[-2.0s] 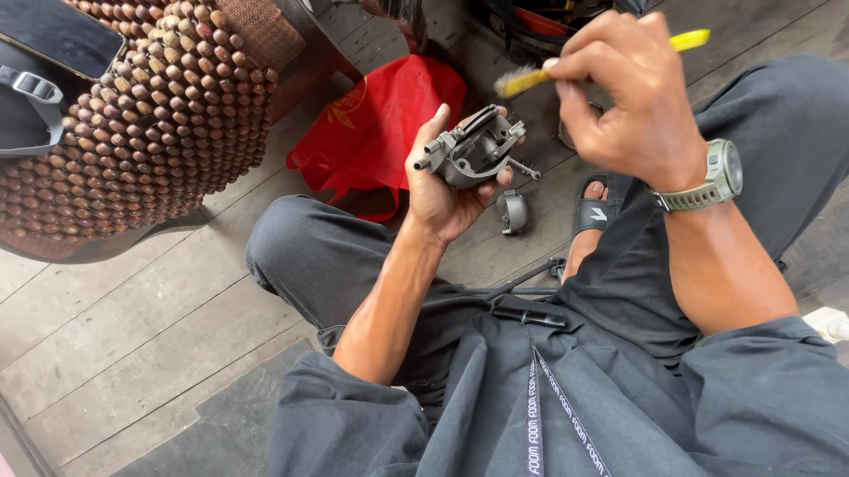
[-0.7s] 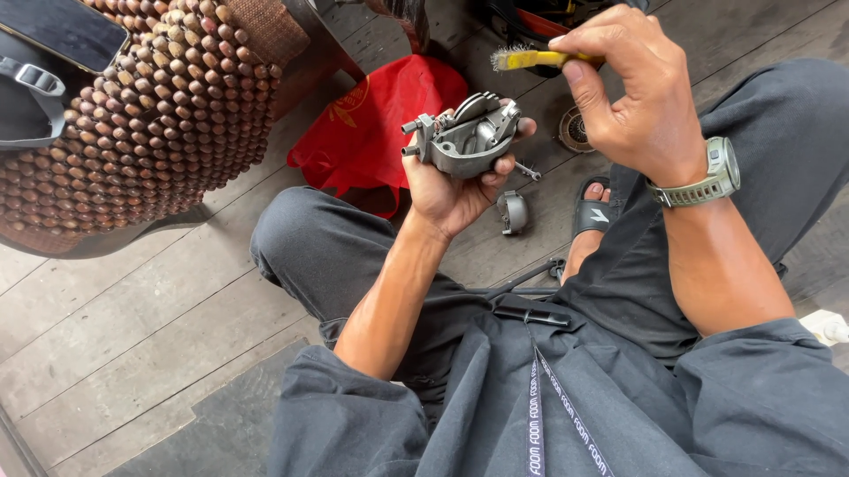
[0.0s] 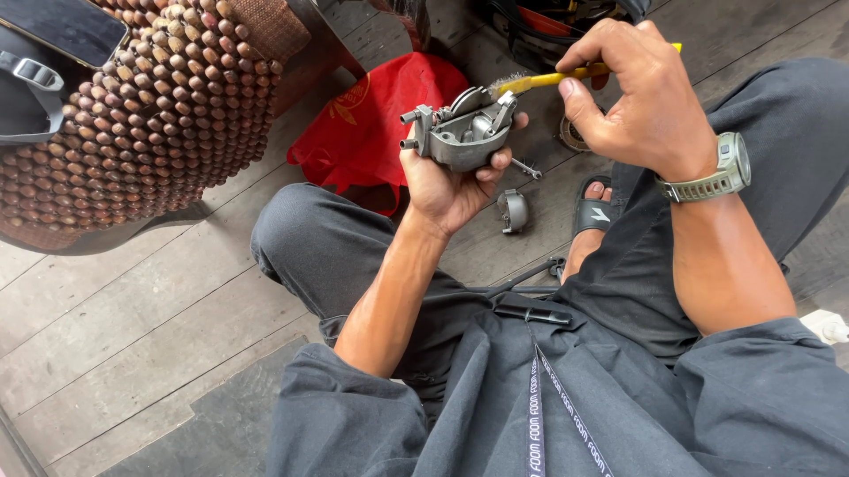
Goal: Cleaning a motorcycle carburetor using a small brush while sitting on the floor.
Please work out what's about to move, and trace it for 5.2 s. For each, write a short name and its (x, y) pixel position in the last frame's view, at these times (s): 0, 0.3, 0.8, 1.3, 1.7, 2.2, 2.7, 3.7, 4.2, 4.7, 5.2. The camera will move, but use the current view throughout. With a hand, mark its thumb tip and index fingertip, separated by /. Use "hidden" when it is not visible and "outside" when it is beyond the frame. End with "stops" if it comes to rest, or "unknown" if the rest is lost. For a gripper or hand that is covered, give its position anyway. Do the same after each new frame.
grey metal carburetor body: (462, 131) (465, 133) (460, 130) (462, 131) (455, 128) (447, 125) (443, 125) (451, 125) (451, 123) (452, 123) (443, 121)
small yellow brush: (584, 72) (549, 91) (564, 81) (527, 97) (573, 63) (559, 88) (557, 94) (561, 91) (588, 68) (552, 108) (588, 76)
left hand: (425, 111)/(502, 101) (431, 112)/(504, 99) (428, 107)/(505, 94) (429, 115)/(495, 98) (428, 114)/(485, 93) (423, 117)/(476, 98) (412, 120)/(475, 101) (424, 106)/(460, 75) (423, 104)/(443, 67) (423, 105)/(444, 66) (423, 109)/(433, 60)
right hand: (569, 83)/(568, 73) (551, 96)/(546, 86) (549, 91)/(554, 89) (522, 107)/(527, 102) (553, 74)/(553, 68) (539, 98)/(547, 89) (528, 108)/(542, 105) (540, 94)/(553, 88) (545, 71)/(563, 76) (513, 118)/(528, 119) (542, 79)/(561, 88)

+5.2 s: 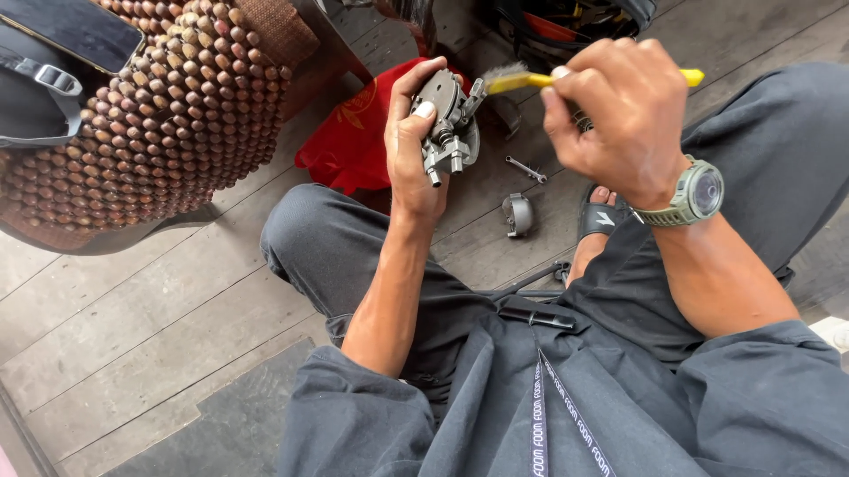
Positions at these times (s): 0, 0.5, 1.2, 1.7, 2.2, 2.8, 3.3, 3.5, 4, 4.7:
grey metal carburetor body: (448, 123) (447, 119) (446, 123) (445, 120) (453, 113) (470, 110) (480, 110) (483, 112) (480, 121) (486, 130)
small yellow brush: (592, 80) (558, 109) (558, 102) (563, 78) (541, 112) (546, 107) (549, 102) (550, 104) (548, 113) (545, 131)
left hand: (428, 112)/(438, 64) (428, 114)/(437, 60) (435, 120)/(437, 64) (433, 119)/(432, 62) (460, 132)/(441, 59) (483, 135)/(462, 63) (497, 134)/(472, 66) (498, 135)/(473, 68) (488, 147)/(475, 82) (489, 159)/(485, 91)
right hand: (546, 82)/(565, 91) (522, 119)/(537, 120) (519, 112)/(539, 115) (550, 82)/(564, 89) (531, 116)/(531, 105) (539, 111)/(534, 96) (540, 106)/(537, 97) (542, 108)/(537, 99) (547, 115)/(539, 108) (537, 131)/(530, 124)

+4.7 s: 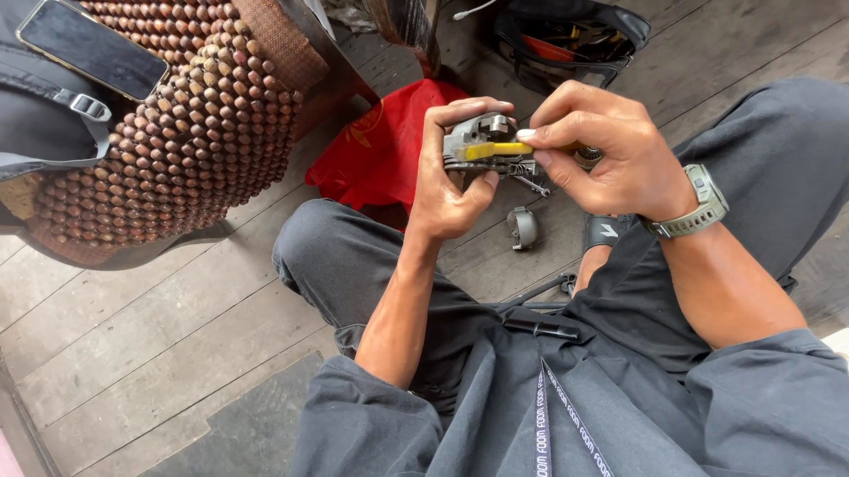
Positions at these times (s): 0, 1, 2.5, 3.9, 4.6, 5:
grey metal carburetor body: (486, 147) (447, 159) (434, 147) (418, 159) (414, 149) (424, 141)
small yellow brush: (541, 147) (545, 115) (529, 154) (524, 169) (522, 155) (526, 160)
left hand: (489, 174)/(484, 112) (394, 131)/(445, 99) (383, 104)/(439, 110) (369, 146)/(404, 120) (354, 124)/(406, 105) (363, 123)/(409, 100)
right hand: (534, 147)/(527, 141) (546, 114)/(533, 102) (524, 155)/(513, 149) (516, 172)/(514, 167) (518, 159)/(513, 146) (507, 161)/(506, 161)

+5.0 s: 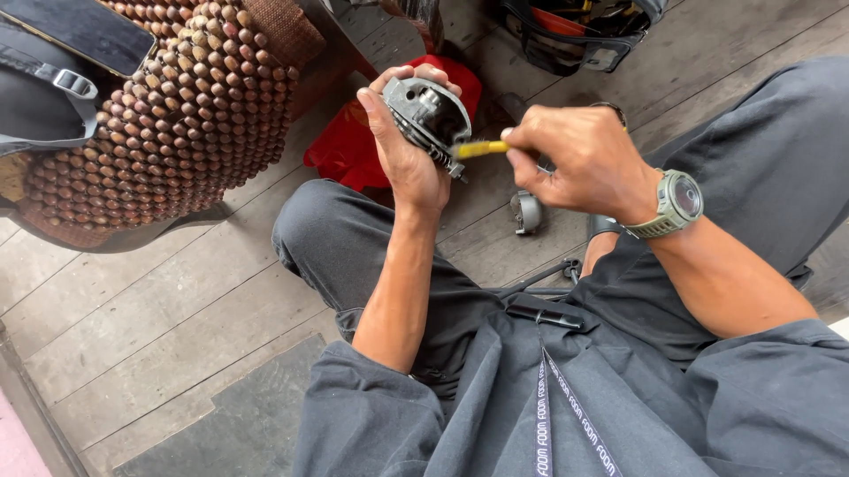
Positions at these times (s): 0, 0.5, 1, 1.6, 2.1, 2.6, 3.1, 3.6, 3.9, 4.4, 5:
grey metal carburetor body: (426, 121) (422, 121) (422, 121) (422, 120) (435, 113) (444, 115) (448, 116) (453, 121) (453, 115) (466, 114) (468, 115)
small yellow brush: (533, 142) (536, 143) (544, 128) (537, 132) (552, 117) (541, 138) (552, 121) (554, 115) (558, 115) (569, 96) (568, 105)
left hand: (362, 100)/(411, 75) (357, 96)/(406, 75) (356, 93)/(406, 76) (359, 91)/(415, 74) (391, 84)/(427, 69) (406, 80)/(429, 99) (416, 83)/(430, 108) (420, 82)/(443, 99) (424, 97)/(447, 83) (432, 107)/(462, 68) (440, 95)/(483, 74)
right hand: (514, 143)/(512, 142) (511, 148)/(514, 148) (517, 132)/(517, 126) (518, 136)/(516, 132) (521, 124)/(521, 116) (510, 144)/(509, 144) (524, 125)/(522, 119) (527, 119)/(526, 115) (523, 119)/(525, 116) (535, 115)/(529, 109) (535, 119)/(534, 117)

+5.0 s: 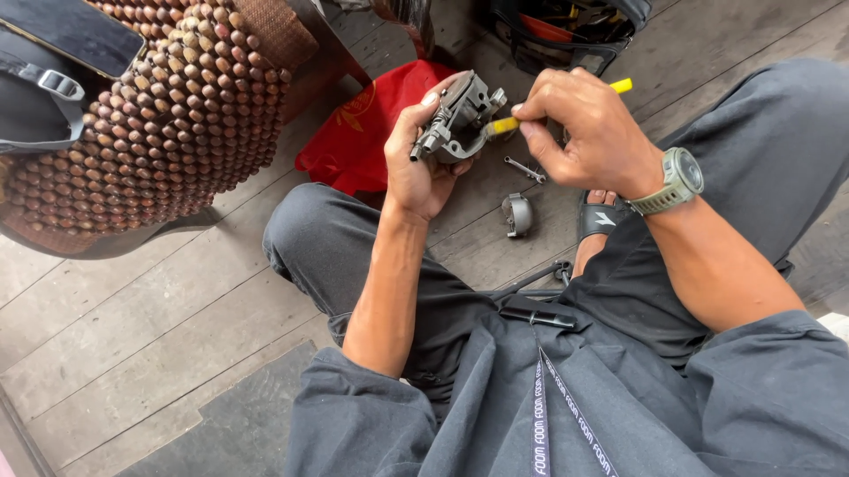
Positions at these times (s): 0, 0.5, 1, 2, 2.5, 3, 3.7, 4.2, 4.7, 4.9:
grey metal carburetor body: (460, 118) (456, 123) (453, 122) (449, 119) (451, 121) (442, 156) (453, 150) stops
small yellow brush: (557, 107) (536, 129) (555, 109) (551, 109) (540, 124) (547, 147) (555, 141) (539, 150) (547, 143) (535, 149)
left hand: (432, 98)/(474, 78) (425, 100)/(473, 82) (421, 103)/(472, 80) (408, 90)/(471, 71) (405, 94)/(476, 77) (402, 144)/(460, 108) (410, 125)/(480, 99) (413, 124)/(478, 98) (402, 124)/(473, 99) (406, 127)/(474, 101)
right hand: (526, 122)/(525, 120) (506, 148)/(502, 146) (525, 125)/(524, 126) (522, 119)/(523, 118) (507, 138)/(508, 135) (514, 157)/(511, 157) (518, 152)/(520, 152) (504, 165)/(503, 162) (511, 159)/(509, 155) (503, 164)/(502, 160)

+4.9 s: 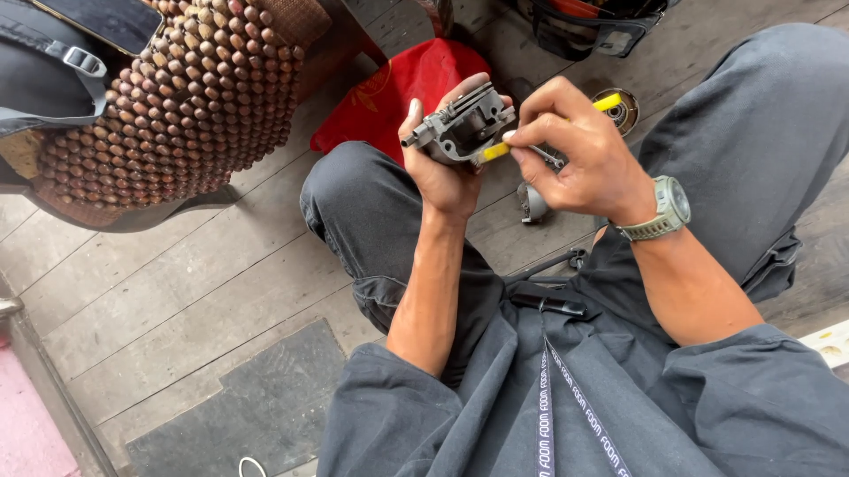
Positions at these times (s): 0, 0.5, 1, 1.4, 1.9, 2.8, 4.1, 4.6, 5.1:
small yellow brush: (547, 129) (553, 125) (533, 140) (542, 130) (557, 123) (546, 132) (539, 134) (540, 136) (534, 141)
right hand: (514, 144)/(512, 139) (515, 140)/(511, 137) (500, 148)/(495, 145) (509, 140)/(502, 137) (525, 129)/(522, 130) (521, 141)/(515, 142) (515, 143)/(512, 144) (513, 144)/(507, 146) (506, 142)/(505, 145)

